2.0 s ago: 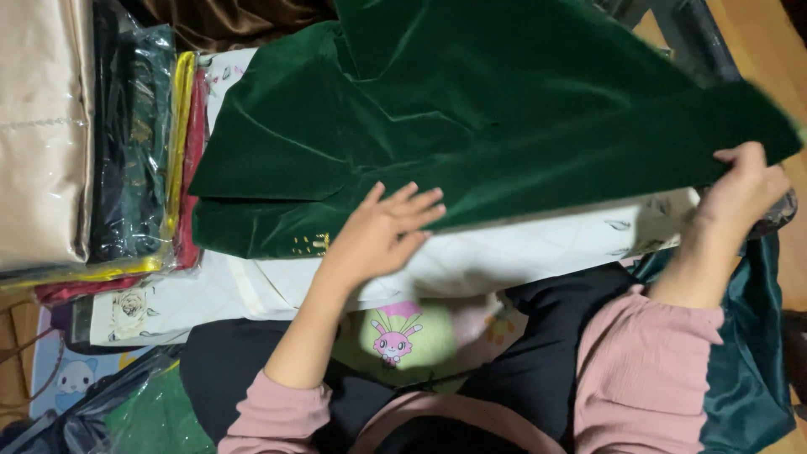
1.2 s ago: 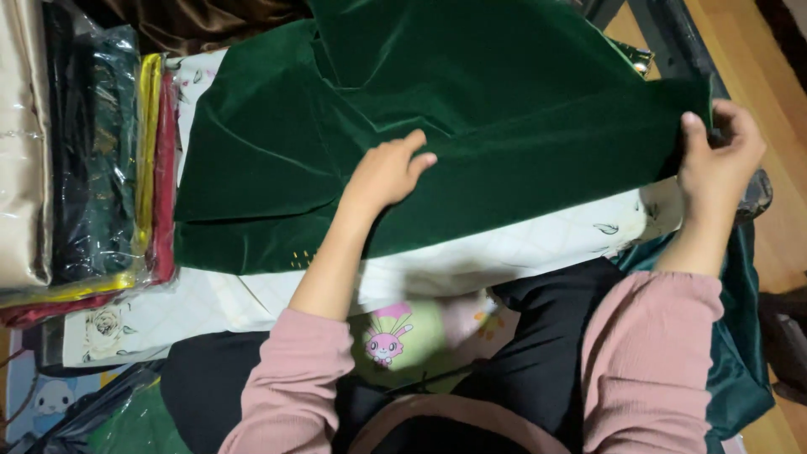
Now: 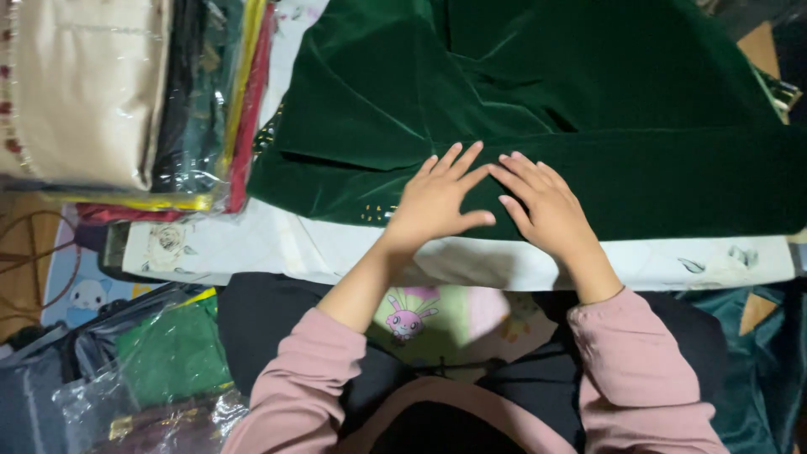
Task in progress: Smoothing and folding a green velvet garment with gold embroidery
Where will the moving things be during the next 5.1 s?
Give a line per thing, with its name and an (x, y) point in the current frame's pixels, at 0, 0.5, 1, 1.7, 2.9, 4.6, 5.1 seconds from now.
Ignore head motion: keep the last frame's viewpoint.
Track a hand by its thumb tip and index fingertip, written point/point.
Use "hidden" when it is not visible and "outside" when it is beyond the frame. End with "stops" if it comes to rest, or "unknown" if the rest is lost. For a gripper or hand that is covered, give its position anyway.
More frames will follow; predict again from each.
green velvet garment with gold embroidery: (517, 113) (488, 117) (480, 115) (469, 126) (497, 118) (418, 114) (452, 104)
left hand: (484, 223)/(490, 166) (394, 220)/(405, 169) (407, 197)/(412, 170) (396, 192)/(386, 161) (405, 210)/(404, 178) (225, 121)/(230, 114) (300, 140)/(269, 111)
right hand: (509, 196)/(501, 168) (437, 216)/(428, 174) (412, 76)/(435, 69) (431, 63)/(427, 52) (579, 161)/(619, 101) unknown

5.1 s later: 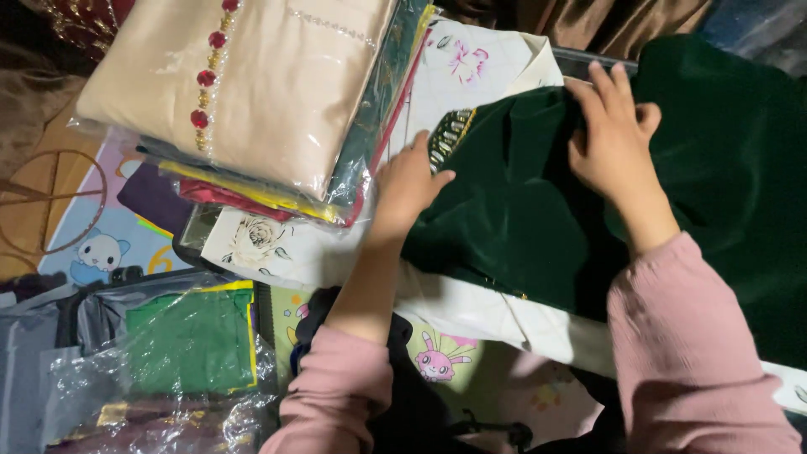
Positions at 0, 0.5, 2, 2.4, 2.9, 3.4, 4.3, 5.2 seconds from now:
green velvet garment with gold embroidery: (656, 208) (640, 210) (628, 204) (615, 196) (614, 193) (614, 187) (614, 197) (658, 228)
left hand: (446, 176)/(423, 136) (481, 148)/(480, 101) (491, 125)/(482, 108) (476, 153)/(489, 140) (451, 147)/(450, 158) (420, 146)/(434, 178) (497, 206)/(490, 155) (540, 272)/(523, 262)
right hand: (582, 135)/(571, 78) (578, 143)/(564, 134) (616, 75)/(599, 66) (573, 129)/(582, 115) (575, 158)/(588, 123) (549, 200)/(521, 166) (515, 301)/(520, 240) (596, 281)/(595, 259)

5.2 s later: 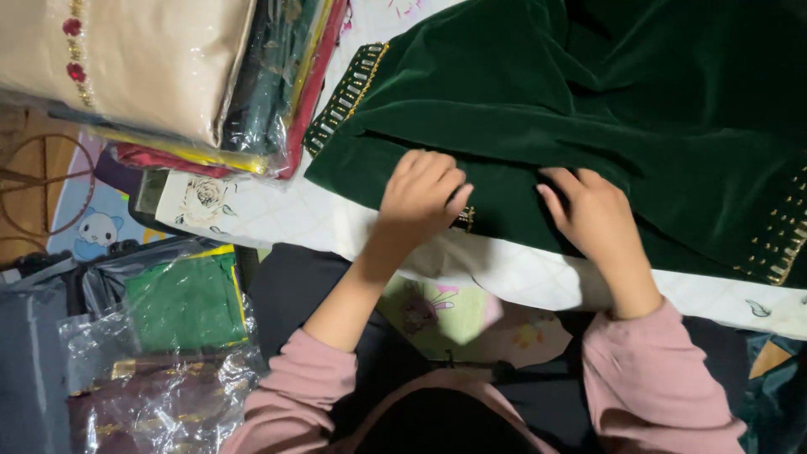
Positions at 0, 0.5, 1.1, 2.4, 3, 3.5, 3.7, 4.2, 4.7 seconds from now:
green velvet garment with gold embroidery: (593, 126) (597, 126) (609, 125) (625, 134) (642, 132) (619, 125) (621, 126) (625, 123) (630, 111)
left hand: (474, 186)/(461, 181) (426, 182)/(410, 165) (569, 233)/(558, 203) (587, 228)/(580, 216) (580, 222)/(597, 175) (560, 171)/(557, 132) (607, 196)/(655, 158) (524, 173)/(517, 122) (585, 151)/(596, 113)
right hand: (544, 194)/(544, 173) (579, 203)/(585, 192) (581, 214)/(595, 210) (695, 270)/(724, 295) outside outside (671, 180)/(683, 140) (634, 191)/(650, 152) (663, 156)/(696, 112)

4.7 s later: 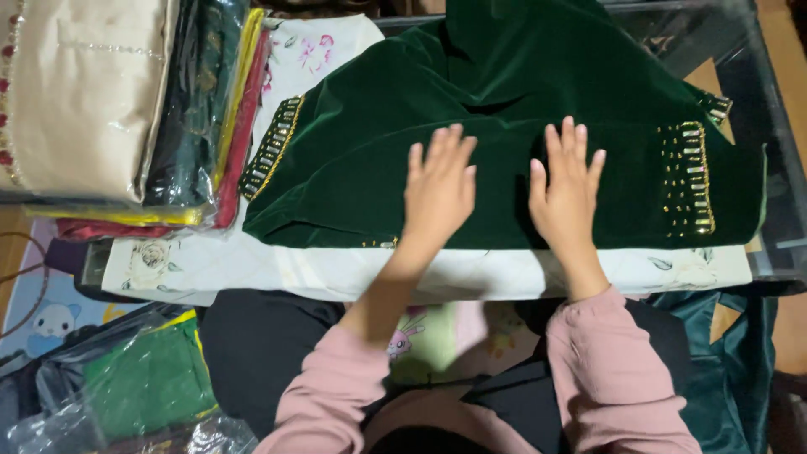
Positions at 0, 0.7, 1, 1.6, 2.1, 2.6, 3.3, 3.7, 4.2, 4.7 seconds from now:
green velvet garment with gold embroidery: (498, 132) (519, 140) (518, 135) (503, 141) (473, 136) (454, 133) (430, 120) (423, 120) (422, 127) (410, 126)
left hand: (472, 170)/(472, 138) (499, 117)/(485, 124) (532, 169)/(540, 133) (424, 176)/(411, 141) (382, 203)/(365, 167) (314, 177)/(296, 180) (331, 149)/(323, 118) (312, 133)/(294, 108) (309, 117)/(295, 93) (300, 106)/(290, 112)
right hand: (535, 165)/(548, 126) (617, 131)/(631, 129) (539, 165)/(545, 127) (519, 162)/(541, 116) (447, 192)/(444, 154) (420, 192)/(414, 154) (326, 79)/(351, 61) (323, 52)/(318, 57) (326, 93)/(332, 82) (303, 90)/(292, 49)

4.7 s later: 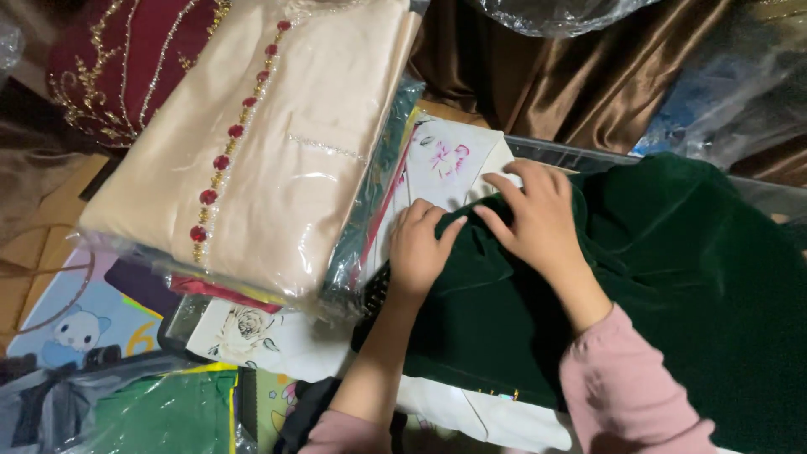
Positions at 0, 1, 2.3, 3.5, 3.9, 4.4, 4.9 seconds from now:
green velvet garment with gold embroidery: (593, 296) (587, 296) (614, 317) (585, 262) (601, 265) (613, 279) (612, 302)
left hand: (464, 224)/(446, 222) (490, 231)/(457, 191) (545, 273)/(559, 258) (473, 275)/(477, 225) (482, 297)/(466, 228) (541, 348)/(550, 294) (661, 366)/(674, 322)
right hand: (479, 214)/(485, 175) (586, 185)/(582, 170) (619, 217)/(633, 222) (512, 200)/(517, 203) (506, 274)/(501, 244) (584, 348)/(592, 302) (684, 331)/(688, 314)

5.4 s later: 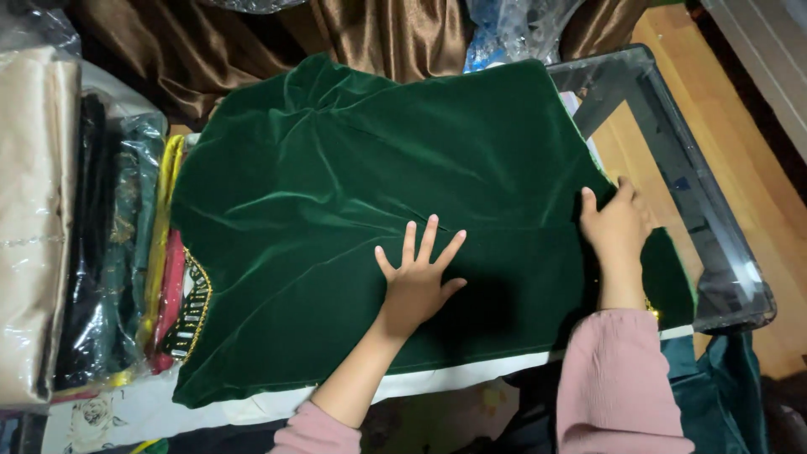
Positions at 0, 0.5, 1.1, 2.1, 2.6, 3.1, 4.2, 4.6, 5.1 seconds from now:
green velvet garment with gold embroidery: (416, 233) (425, 225) (425, 225) (429, 215) (440, 207) (441, 215) (441, 234) (433, 233) (425, 227)
left hand: (463, 283)/(465, 232) (462, 279)/(462, 230) (412, 243)/(388, 227) (522, 82)/(478, 51) (539, 68)/(534, 53) (578, 65)/(578, 51) (541, 124)/(538, 104) (540, 172)/(527, 145) (403, 248)/(378, 211)
right hand: (586, 191)/(623, 180) (634, 179)/(644, 197) (493, 202)/(491, 189) (491, 199)/(496, 180) (518, 191)/(527, 174) (512, 206)/(524, 180) (550, 214)/(558, 190) (542, 207)/(556, 178) (478, 216)/(475, 188)

